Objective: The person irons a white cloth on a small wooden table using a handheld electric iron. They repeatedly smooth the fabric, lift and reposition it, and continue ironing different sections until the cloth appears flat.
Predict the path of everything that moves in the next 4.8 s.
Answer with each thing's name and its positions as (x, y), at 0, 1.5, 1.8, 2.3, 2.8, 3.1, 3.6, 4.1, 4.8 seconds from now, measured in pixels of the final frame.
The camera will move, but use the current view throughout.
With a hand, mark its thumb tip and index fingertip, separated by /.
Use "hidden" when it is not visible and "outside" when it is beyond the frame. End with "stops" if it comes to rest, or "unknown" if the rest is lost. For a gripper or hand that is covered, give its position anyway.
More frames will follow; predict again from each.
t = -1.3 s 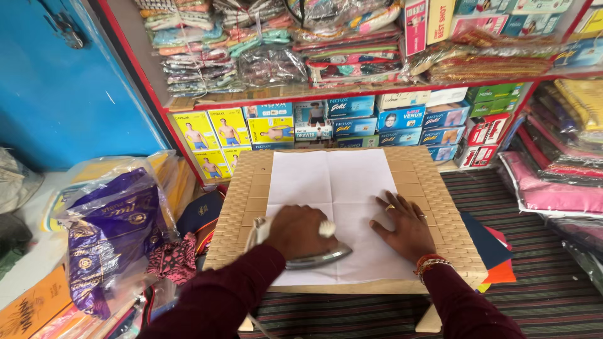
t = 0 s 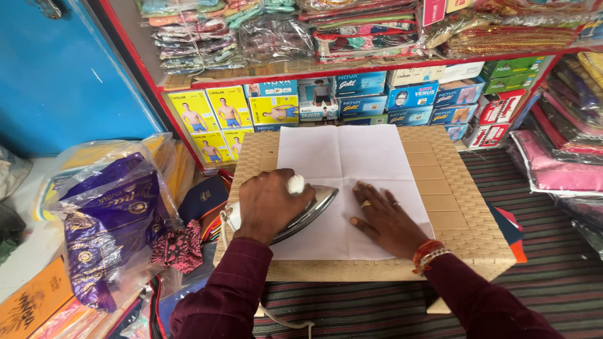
electric iron: (287, 213) (320, 240) (303, 232) (295, 237) (317, 226) (322, 216) (326, 210) (328, 175) (311, 183)
left hand: (312, 188)/(294, 187) (360, 238)/(341, 220) (338, 224)/(321, 212) (328, 229)/(315, 213) (353, 215)/(327, 205) (342, 197)/(321, 190) (343, 186)/(324, 182) (341, 153)/(323, 148) (324, 157)/(303, 153)
right hand: (354, 221)/(360, 198) (377, 206)/(378, 184) (393, 223)/(397, 192) (398, 213)/(402, 201) (375, 196)/(374, 182) (367, 199)/(373, 178) (364, 200)/(368, 180) stops

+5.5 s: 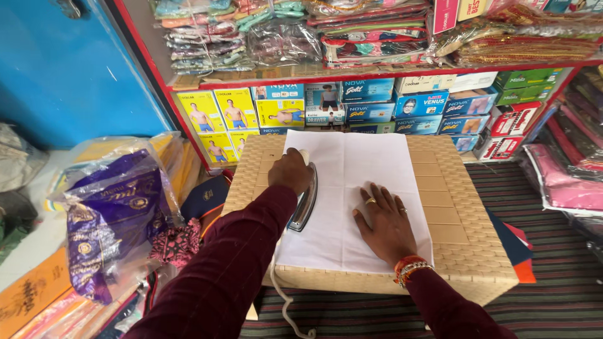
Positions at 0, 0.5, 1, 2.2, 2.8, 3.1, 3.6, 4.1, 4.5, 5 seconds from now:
electric iron: (298, 189) (298, 232) (275, 198) (325, 212) (326, 210) (332, 174) (316, 203) (309, 200) (292, 171) (286, 196)
white cloth: (347, 194) (347, 194) (345, 191) (337, 220) stops
left hand: (313, 167)/(296, 161) (320, 207)/(299, 198) (292, 168)/(273, 172) (343, 185)/(323, 182) (342, 182)/(323, 177) (347, 150)/(329, 144) (331, 176)/(313, 172) (327, 173)/(307, 169) (303, 144)/(287, 142) (296, 168)/(278, 167)
right hand: (358, 212)/(367, 190) (355, 219)/(365, 191) (330, 217)/(339, 188) (356, 204)/(365, 185) (355, 206)/(362, 186) (356, 208)/(363, 186) (347, 200)/(351, 181) (339, 200)/(345, 181) stops

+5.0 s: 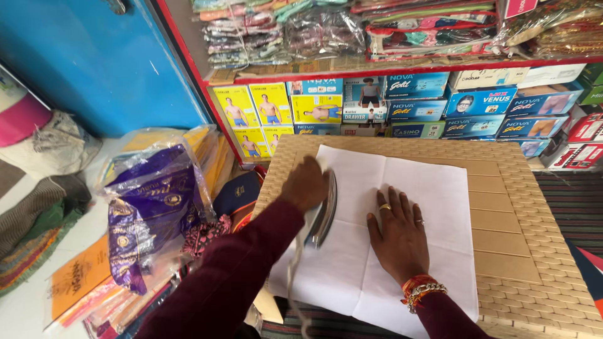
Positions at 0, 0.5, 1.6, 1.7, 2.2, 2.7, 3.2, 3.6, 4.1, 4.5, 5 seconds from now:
electric iron: (317, 202) (319, 184) (329, 227) (340, 211) (353, 215) (365, 182) (332, 238) (306, 207) (279, 196) (287, 195) (324, 234)
white cloth: (367, 231) (367, 231) (367, 231) (367, 231) (367, 231) (367, 231) (367, 231) (370, 228) (354, 219) (331, 209) (338, 212)
left hand: (329, 172)/(310, 169) (329, 153)/(313, 151) (348, 200)/(330, 190) (358, 182)/(338, 176) (372, 187)/(351, 180) (382, 155)/(363, 149) (355, 206)/(333, 199) (316, 171)/(298, 173) (287, 161)/(265, 162) (296, 162)/(276, 162) (343, 205)/(323, 202)
right hand: (372, 215)/(383, 191) (372, 214)/(384, 192) (383, 213)/(385, 192) (384, 214)/(386, 191) (395, 218)/(394, 191) (400, 214)/(398, 187) (387, 221)/(389, 197) (353, 271)/(353, 228) (323, 228)/(324, 196) (313, 211)/(318, 182) (411, 235)/(424, 217)

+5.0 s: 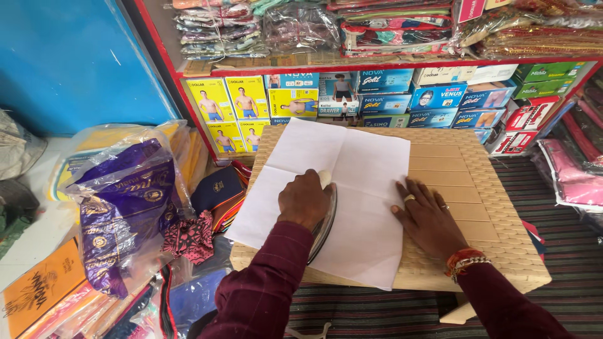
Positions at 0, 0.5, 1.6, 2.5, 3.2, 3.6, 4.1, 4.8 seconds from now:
electric iron: (318, 216) (324, 221) (351, 234) (381, 243) (365, 276) (355, 225) (381, 168) (385, 184)
left hand: (334, 187)/(314, 186) (338, 190)/(317, 188) (372, 207)/(353, 199) (411, 218)/(389, 213) (395, 277)/(381, 261) (380, 207)/(361, 197) (399, 148)/(383, 144) (403, 161)/(386, 156)
right hand: (393, 210)/(402, 195) (399, 211)/(408, 217) (407, 205)/(408, 185) (426, 205)/(416, 192) (403, 206)/(407, 188) (408, 202)/(409, 185) (408, 203)/(422, 176) (415, 203)/(426, 175)

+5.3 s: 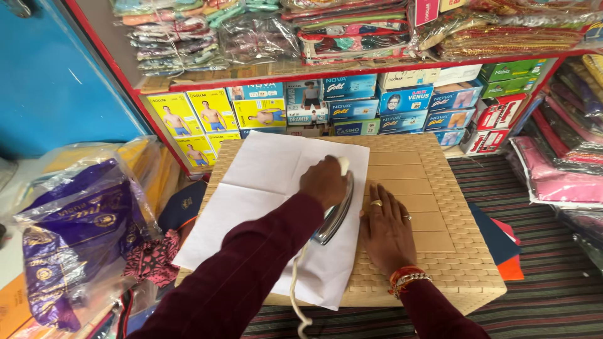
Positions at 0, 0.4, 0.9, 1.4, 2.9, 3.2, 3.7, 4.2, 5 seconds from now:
electric iron: (333, 201) (332, 170) (318, 195) (302, 197) (282, 248) (266, 247) (240, 217) (253, 216) (289, 258)
white cloth: (282, 207) (282, 207) (282, 207) (282, 207) (282, 207) (282, 207) (281, 203) (271, 197) (276, 197)
left hand: (349, 175)/(332, 170) (345, 146)/(330, 140) (335, 169)/(314, 162) (324, 175)/(300, 166) (299, 221)/(279, 211) (281, 217)/(262, 207) (250, 189)/(227, 189) (289, 198)/(265, 192) (323, 263)/(312, 236)
right hand: (363, 213)/(376, 186) (358, 212)/(360, 193) (351, 199)/(359, 176) (343, 205)/(358, 179) (336, 209)/(353, 183) (332, 217)/(342, 188) (290, 233)/(294, 196) (313, 245)/(327, 217) (345, 229)/(352, 197)

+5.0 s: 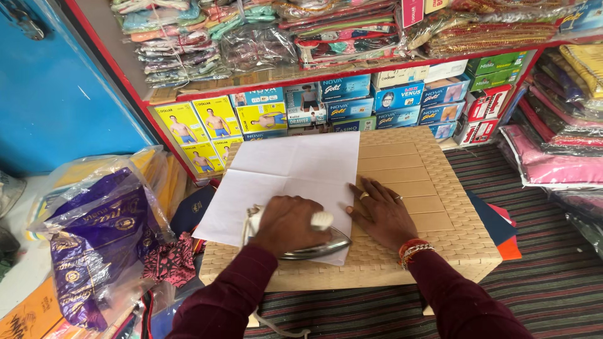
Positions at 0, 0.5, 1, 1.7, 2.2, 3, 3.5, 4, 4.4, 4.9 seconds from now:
electric iron: (301, 237) (295, 243) (293, 240) (311, 229) (318, 211) (269, 244) (233, 207) (220, 191) (216, 189) (227, 198)
white cloth: (285, 189) (285, 189) (285, 189) (285, 189) (285, 189) (285, 189) (285, 187) (305, 164) (303, 164) (297, 162)
left hand: (332, 239)/(320, 218) (324, 240)/(313, 228) (323, 240)/(312, 225) (339, 215)/(322, 204) (347, 193)/(325, 192) (294, 225)/(273, 218) (239, 181)/(220, 186) (203, 164)/(207, 183) (183, 180)/(196, 180) (197, 193)/(203, 198)
right hand: (348, 211)/(352, 184) (347, 210)/(353, 183) (349, 208)/(353, 183) (362, 202)/(354, 185) (369, 200)/(365, 195) (353, 240)/(337, 209) (334, 264)/(334, 248) (357, 169)/(368, 163) (350, 156)/(354, 156) (335, 160)/(338, 158)

